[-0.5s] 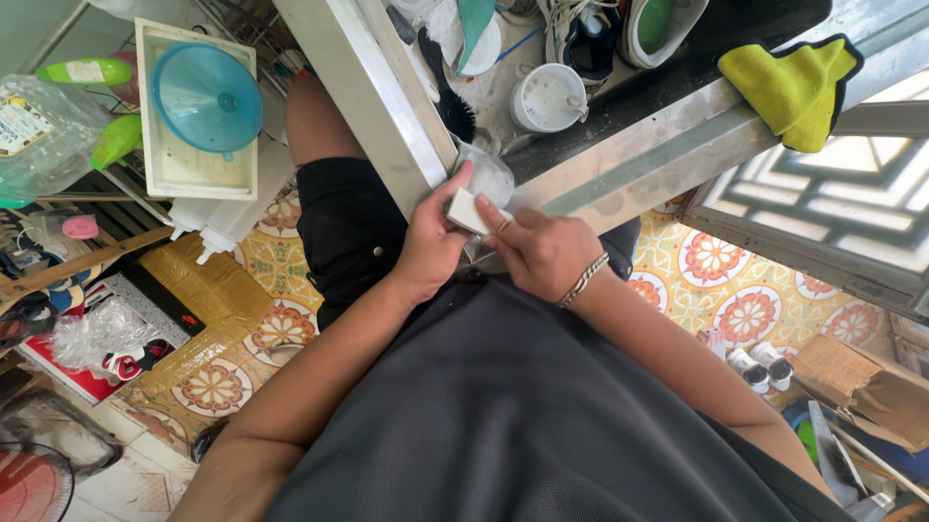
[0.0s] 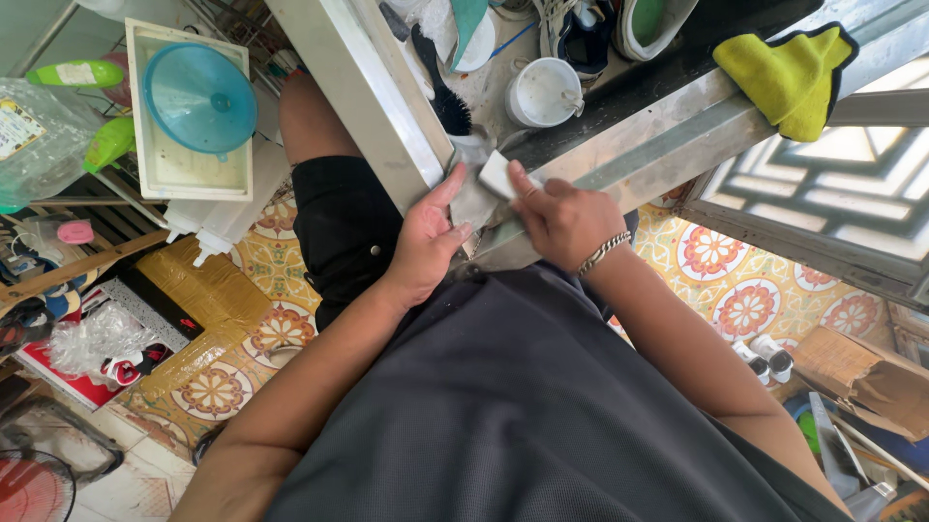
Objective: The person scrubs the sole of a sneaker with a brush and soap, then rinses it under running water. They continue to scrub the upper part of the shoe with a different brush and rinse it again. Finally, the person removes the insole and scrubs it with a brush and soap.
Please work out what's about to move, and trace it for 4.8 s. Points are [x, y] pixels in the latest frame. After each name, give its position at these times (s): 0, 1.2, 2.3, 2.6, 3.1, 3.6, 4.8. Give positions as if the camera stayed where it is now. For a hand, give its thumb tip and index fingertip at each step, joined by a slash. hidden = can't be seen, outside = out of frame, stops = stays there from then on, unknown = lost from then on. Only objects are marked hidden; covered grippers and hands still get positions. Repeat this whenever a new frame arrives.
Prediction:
grey shoe insole: [470, 200] [480, 193] [469, 185] [468, 183] [466, 198] [452, 211] [453, 215]
white scrub brush with blue-grey bristles: [502, 177] [471, 223] [455, 212] [455, 207] [445, 231] [471, 181] [448, 193]
left hand: [472, 228]/[467, 166] [472, 229]/[470, 166] [451, 235]/[449, 170] [448, 239]/[449, 171] [454, 240]/[450, 173] [451, 235]/[446, 170] [449, 222]/[437, 160]
right hand: [511, 220]/[498, 179] [505, 236]/[494, 193] [487, 222]/[470, 184] [492, 226]/[466, 188] [491, 235]/[461, 197] [499, 198]/[483, 157] [478, 214]/[458, 175]

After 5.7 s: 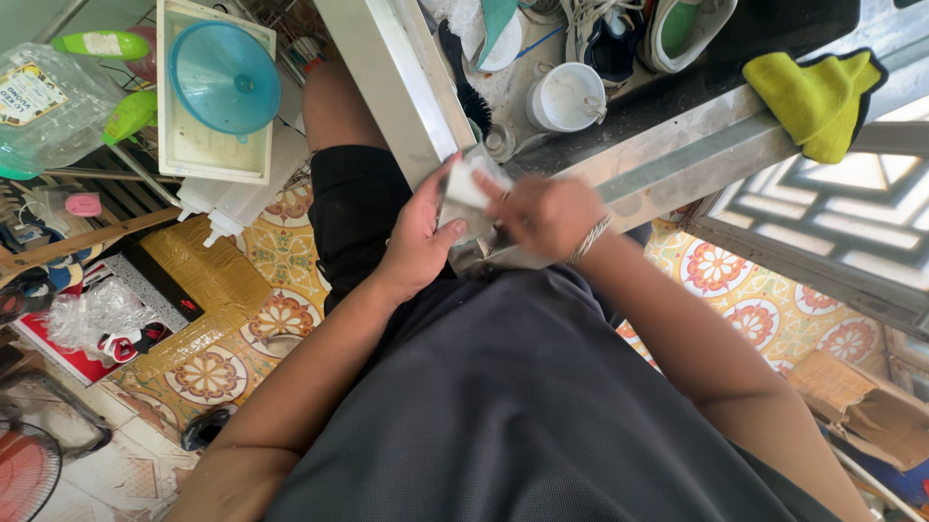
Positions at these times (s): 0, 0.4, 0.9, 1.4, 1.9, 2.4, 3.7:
grey shoe insole: [464, 215] [466, 210] [470, 205] [470, 204] [500, 183] [507, 119] [490, 205]
white scrub brush with blue-grey bristles: [472, 186] [478, 171] [485, 160] [493, 168] [593, 136] [583, 145] [577, 95]
left hand: [465, 222]/[460, 156] [464, 224]/[462, 160] [463, 226]/[459, 160] [463, 226]/[458, 160] [502, 212]/[482, 144] [504, 118]/[471, 85] [490, 221]/[504, 182]
right hand: [494, 216]/[475, 176] [503, 205]/[479, 163] [493, 202]/[479, 161] [519, 205]/[501, 170] [535, 172]/[549, 163] [562, 198]/[556, 146] [586, 111]/[596, 104]

